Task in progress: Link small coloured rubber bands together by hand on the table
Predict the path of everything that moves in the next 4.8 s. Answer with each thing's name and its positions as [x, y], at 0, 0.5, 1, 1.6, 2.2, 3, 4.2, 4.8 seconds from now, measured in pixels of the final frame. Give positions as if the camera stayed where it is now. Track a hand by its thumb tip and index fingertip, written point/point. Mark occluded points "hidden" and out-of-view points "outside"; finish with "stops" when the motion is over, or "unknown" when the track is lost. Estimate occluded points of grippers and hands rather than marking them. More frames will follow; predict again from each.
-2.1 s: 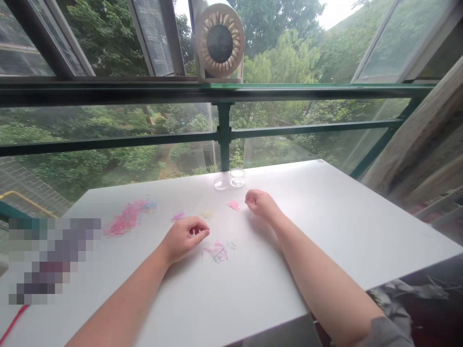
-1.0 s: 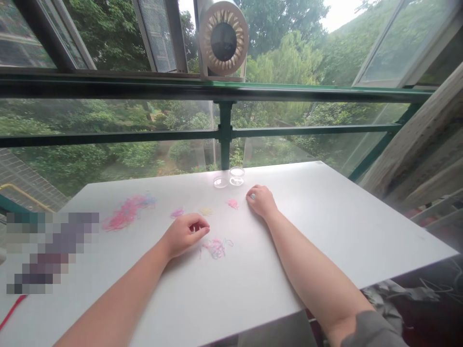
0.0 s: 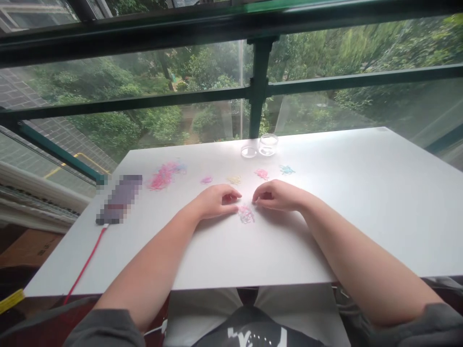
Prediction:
small purple rubber band: hidden [232, 209] [234, 203] [240, 199] [244, 198] [244, 193] [240, 191] [239, 196]
left hand: [237, 209]/[240, 200] [228, 210]/[232, 210] [231, 205]/[231, 207] [238, 201]/[234, 205] [242, 201]/[243, 199] [245, 197]/[239, 195] [239, 192]/[236, 194] [238, 197]/[235, 198]
right hand: [261, 204]/[254, 205] [260, 211]/[257, 214] [253, 209]/[251, 209] [247, 201]/[246, 202] [249, 200]/[250, 203] [245, 195]/[249, 197] [243, 195]/[245, 195] [245, 198]/[245, 199]

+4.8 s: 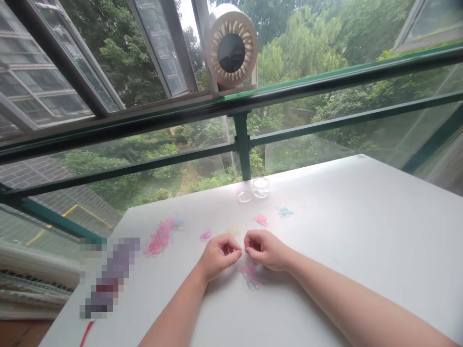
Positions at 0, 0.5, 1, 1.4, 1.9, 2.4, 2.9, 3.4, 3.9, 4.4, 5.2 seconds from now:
small purple rubber band: [243, 252] [244, 252] [242, 243] [239, 237] [243, 243] [243, 245] [245, 247] [244, 247] [234, 242] [238, 245] [205, 232]
left hand: [243, 254]/[239, 255] [244, 256]/[238, 253] [240, 246]/[234, 246] [227, 239]/[224, 239] [242, 247]/[238, 246] [240, 248]/[238, 246] [246, 252]/[243, 246] [243, 249]/[242, 248] [235, 241]/[235, 244] [239, 246]/[238, 247] [203, 234]/[204, 230]
right hand: [250, 253]/[250, 255] [250, 251]/[251, 251] [248, 244]/[249, 245] [249, 239]/[251, 240] [247, 242]/[247, 242] [245, 246]/[248, 245] [246, 248]/[248, 246] [248, 249]/[250, 248] [253, 245]/[257, 245] [252, 248]/[253, 248] [251, 244]/[256, 245]

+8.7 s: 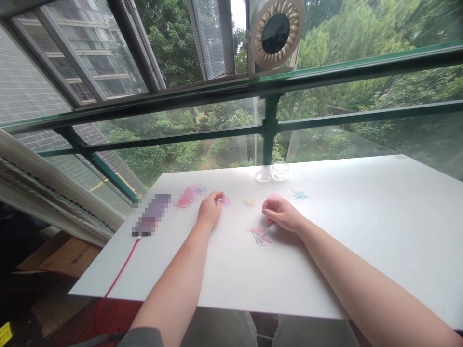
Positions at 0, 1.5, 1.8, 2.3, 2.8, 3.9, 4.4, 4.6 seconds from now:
left hand: [217, 203]/[223, 194] [225, 204]/[226, 199] [224, 203]/[225, 198] [216, 205]/[225, 196] [222, 202]/[224, 195] [227, 201]/[225, 200] [221, 200]/[225, 196] [221, 201]/[224, 195]

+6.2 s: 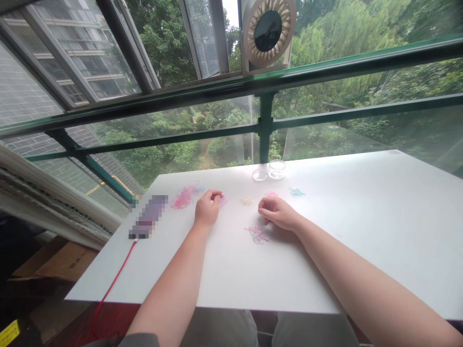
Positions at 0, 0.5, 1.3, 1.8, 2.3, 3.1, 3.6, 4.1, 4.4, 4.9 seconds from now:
left hand: [218, 197]/[221, 194] [235, 206]/[237, 204] [240, 212]/[243, 211] [244, 217]/[245, 216] [246, 219]/[245, 217] [245, 220]/[245, 218] [250, 233]/[251, 221] [248, 225]/[250, 225] [244, 224]/[245, 223] [246, 227]/[246, 227]

